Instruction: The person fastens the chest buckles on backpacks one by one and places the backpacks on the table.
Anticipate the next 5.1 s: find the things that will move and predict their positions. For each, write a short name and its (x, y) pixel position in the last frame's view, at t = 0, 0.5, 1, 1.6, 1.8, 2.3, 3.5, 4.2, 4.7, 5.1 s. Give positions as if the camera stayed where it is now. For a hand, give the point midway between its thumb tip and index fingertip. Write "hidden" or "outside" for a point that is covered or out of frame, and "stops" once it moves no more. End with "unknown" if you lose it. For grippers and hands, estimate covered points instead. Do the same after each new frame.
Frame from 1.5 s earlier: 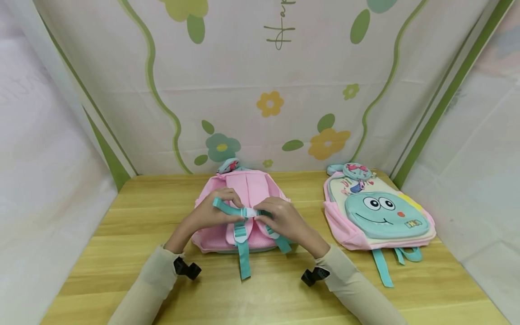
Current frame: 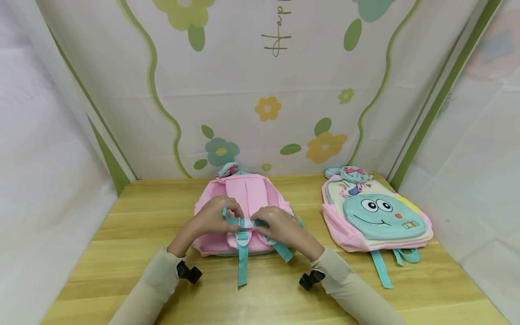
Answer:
left hand: (240, 227) (241, 228) (238, 223) (237, 217) (238, 216) (248, 222) (335, 204) (353, 212) (357, 214) (359, 218)
right hand: (251, 227) (252, 226) (251, 225) (250, 225) (253, 221) (276, 201) (358, 185) (386, 196) (396, 202) (401, 206)

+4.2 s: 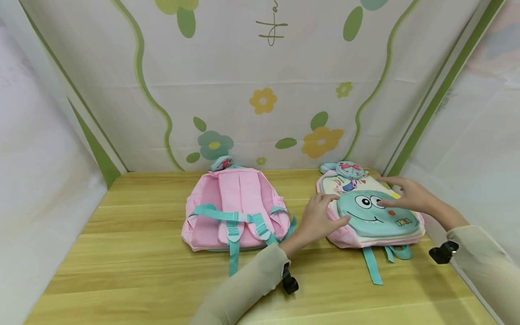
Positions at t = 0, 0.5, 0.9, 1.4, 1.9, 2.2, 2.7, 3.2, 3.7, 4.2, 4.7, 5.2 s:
pink backpack with teal cartoon face: (370, 209) (370, 209) (370, 209) (370, 210) (370, 210) (370, 210) (371, 211) (370, 211) (370, 211) (373, 204) (371, 197) (375, 197)
left hand: (347, 209) (350, 212) (353, 215) (348, 218) (343, 224) (342, 227) (341, 228) (340, 228) (338, 229) (337, 228) (331, 229) (329, 228)
right hand: (380, 193) (390, 199) (395, 204) (396, 205) (395, 207) (395, 206) (397, 206) (398, 205) (397, 200) (406, 178) (401, 165) (402, 168)

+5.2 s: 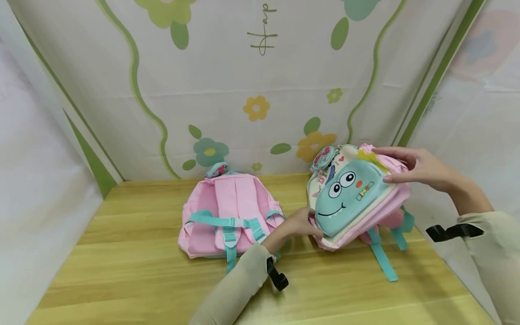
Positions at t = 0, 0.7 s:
pink backpack with teal cartoon face: (355, 197) (341, 192)
right hand: (383, 166) (356, 164)

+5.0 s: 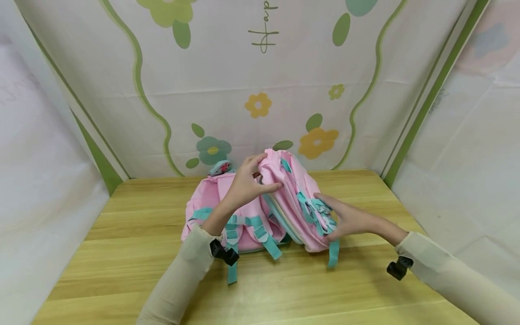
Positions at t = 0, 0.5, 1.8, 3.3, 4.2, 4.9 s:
pink backpack with teal cartoon face: (297, 200) (312, 204) (334, 207) (332, 206) stops
left hand: (275, 169) (286, 185) (307, 220) (301, 220) (334, 210) (353, 212)
right hand: (321, 217) (339, 220) (370, 219) (363, 215) (361, 214) (357, 217)

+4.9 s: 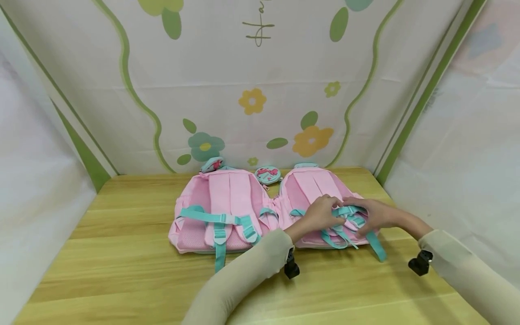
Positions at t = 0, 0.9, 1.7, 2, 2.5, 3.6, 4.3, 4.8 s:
left hand: (346, 215) (349, 218) (339, 212) (333, 212) (333, 213) (338, 213) (332, 213) (331, 212)
right hand: (350, 220) (350, 220) (351, 218) (350, 221) (349, 221) (349, 219) (346, 216) (340, 215)

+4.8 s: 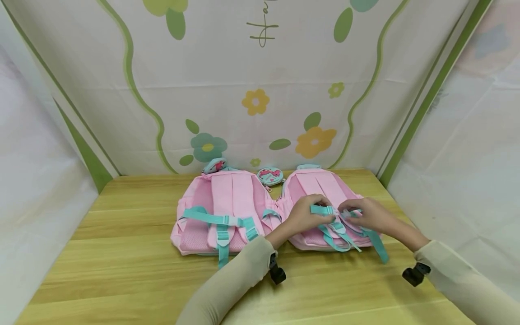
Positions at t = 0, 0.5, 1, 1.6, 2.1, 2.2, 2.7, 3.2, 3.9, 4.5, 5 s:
right hand: (344, 217) (342, 220) (342, 220) (346, 212) (348, 199) (349, 199) (346, 202) (344, 204) stops

